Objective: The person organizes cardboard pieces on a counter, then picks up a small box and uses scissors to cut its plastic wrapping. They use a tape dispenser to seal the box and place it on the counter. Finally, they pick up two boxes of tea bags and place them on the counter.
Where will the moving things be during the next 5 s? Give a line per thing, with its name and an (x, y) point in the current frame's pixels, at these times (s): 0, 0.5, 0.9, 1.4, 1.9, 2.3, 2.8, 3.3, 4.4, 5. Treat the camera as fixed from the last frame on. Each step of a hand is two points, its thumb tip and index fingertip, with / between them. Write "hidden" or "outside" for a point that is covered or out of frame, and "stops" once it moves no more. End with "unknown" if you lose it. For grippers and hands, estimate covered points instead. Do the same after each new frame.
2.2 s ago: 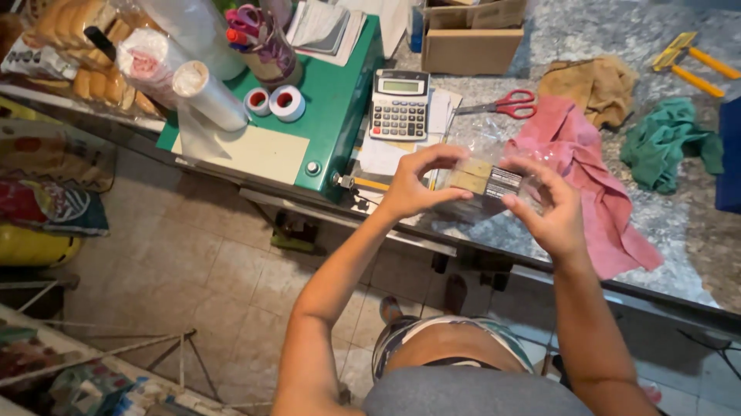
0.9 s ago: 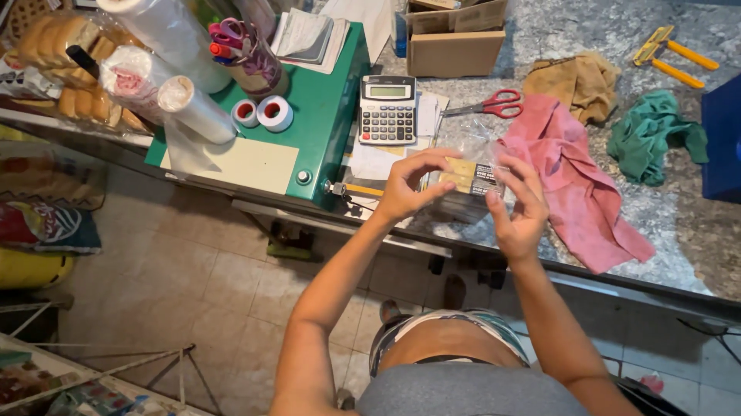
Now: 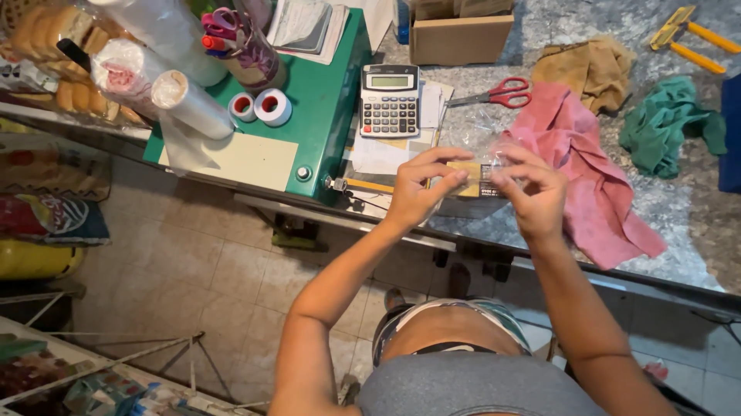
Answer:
left hand: (467, 174)/(466, 181) (469, 171)/(462, 157) (467, 168)/(458, 142) (469, 172)/(460, 144) (468, 166)/(444, 136) (464, 164)/(430, 137) (460, 171)/(483, 176) (459, 166)/(474, 161) (451, 163)/(465, 161) (450, 162)/(463, 163)
right hand: (488, 177)/(493, 173) (503, 165)/(507, 172) (508, 164)/(501, 158) (505, 165)/(508, 154) (506, 163)/(513, 160) (504, 161)/(508, 157) (505, 160)/(497, 153) (599, 157)/(600, 144) outside outside

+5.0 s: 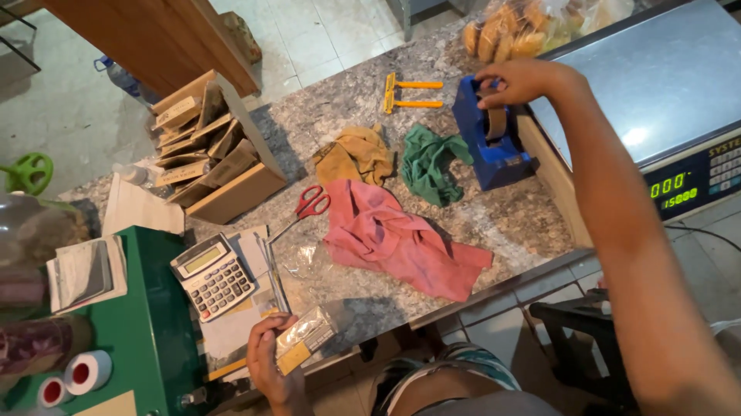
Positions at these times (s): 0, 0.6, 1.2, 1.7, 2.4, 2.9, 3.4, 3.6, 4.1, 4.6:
right hand: (479, 110)/(473, 80) (487, 143)/(480, 79) (488, 100)/(495, 99) (486, 96)/(494, 98) (492, 96)/(512, 107) (498, 141)/(487, 108) (499, 127)/(497, 121) (498, 128)/(497, 121) (494, 132)/(488, 119) (492, 124)/(493, 120)

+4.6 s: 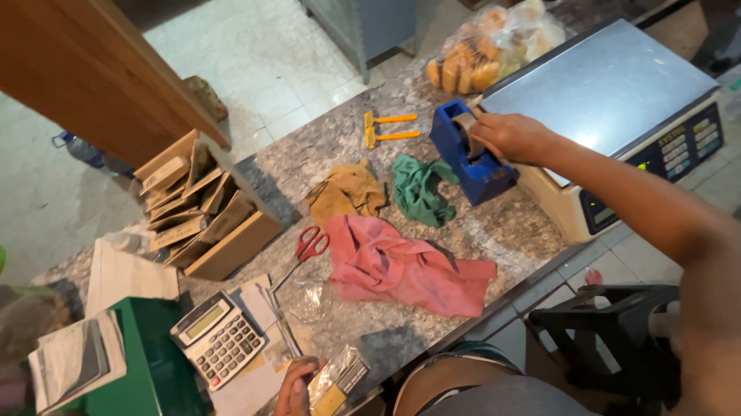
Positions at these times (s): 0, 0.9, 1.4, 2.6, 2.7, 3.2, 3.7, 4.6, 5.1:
right hand: (475, 138)/(475, 135) (473, 144)/(468, 133) (473, 137)/(470, 132) (477, 144)/(478, 126) (474, 146)/(475, 127) (472, 131)/(472, 129) (469, 129)/(462, 119) (471, 122)/(463, 108) (468, 99)/(463, 94)

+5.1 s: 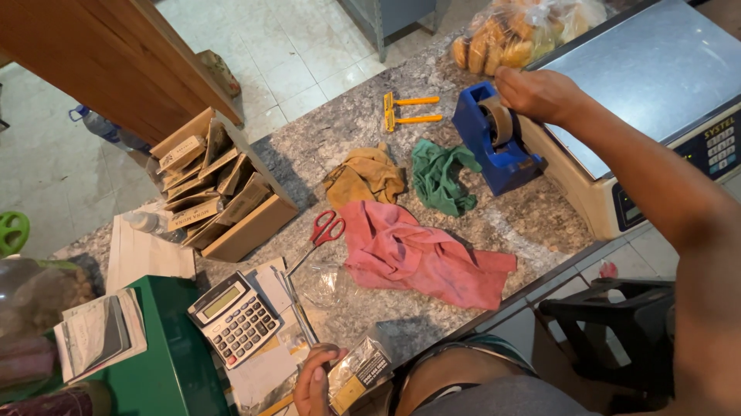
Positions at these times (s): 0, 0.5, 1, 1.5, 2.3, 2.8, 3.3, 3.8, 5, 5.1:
right hand: (502, 85)/(497, 80) (513, 94)/(513, 91) (523, 120)/(520, 122) (519, 103)/(521, 106) (523, 124)/(523, 114) (505, 126)/(510, 139) (490, 122)/(507, 111) (498, 109)/(505, 115) (499, 118)/(498, 104) (500, 113)/(498, 106)

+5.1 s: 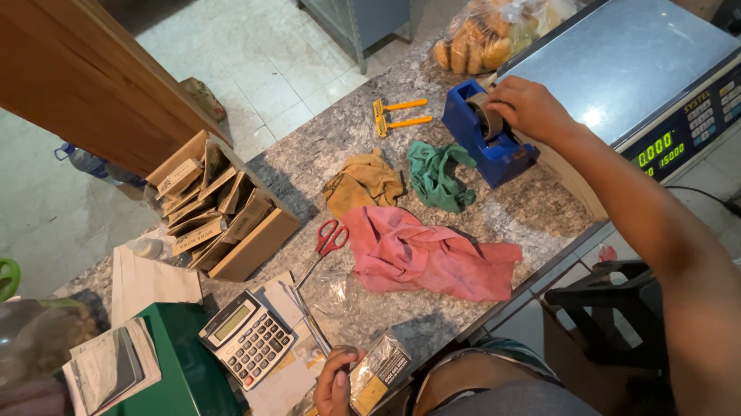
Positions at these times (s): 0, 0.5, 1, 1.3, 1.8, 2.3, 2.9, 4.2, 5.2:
right hand: (489, 108)/(486, 102) (507, 128)/(500, 131) (519, 138)/(519, 143) (515, 121)/(506, 125) (522, 124)/(516, 131) (532, 134)/(523, 139) (544, 145)/(534, 148) (562, 163)/(548, 167) (524, 159)/(521, 170)

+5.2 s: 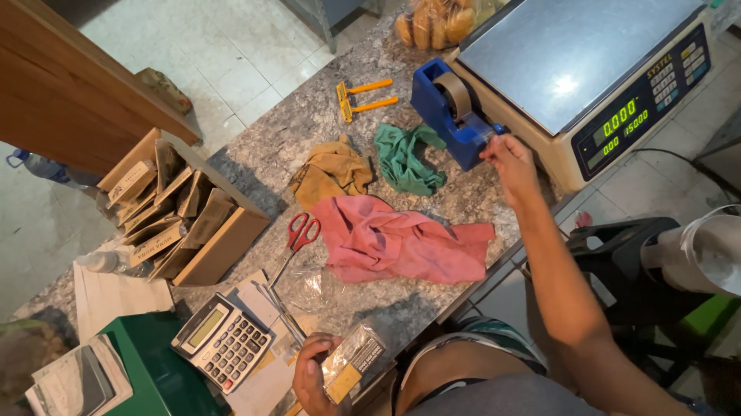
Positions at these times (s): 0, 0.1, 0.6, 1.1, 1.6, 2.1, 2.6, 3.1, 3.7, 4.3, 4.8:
right hand: (493, 138)/(491, 150) (494, 140)/(492, 151) (505, 154)/(504, 164) (505, 145)/(500, 158) (495, 138)/(498, 143) (488, 134)/(488, 147) (487, 138)/(488, 151) (492, 154)/(488, 166) (412, 239)/(404, 238) (340, 353)/(332, 361) (332, 353)/(327, 365)

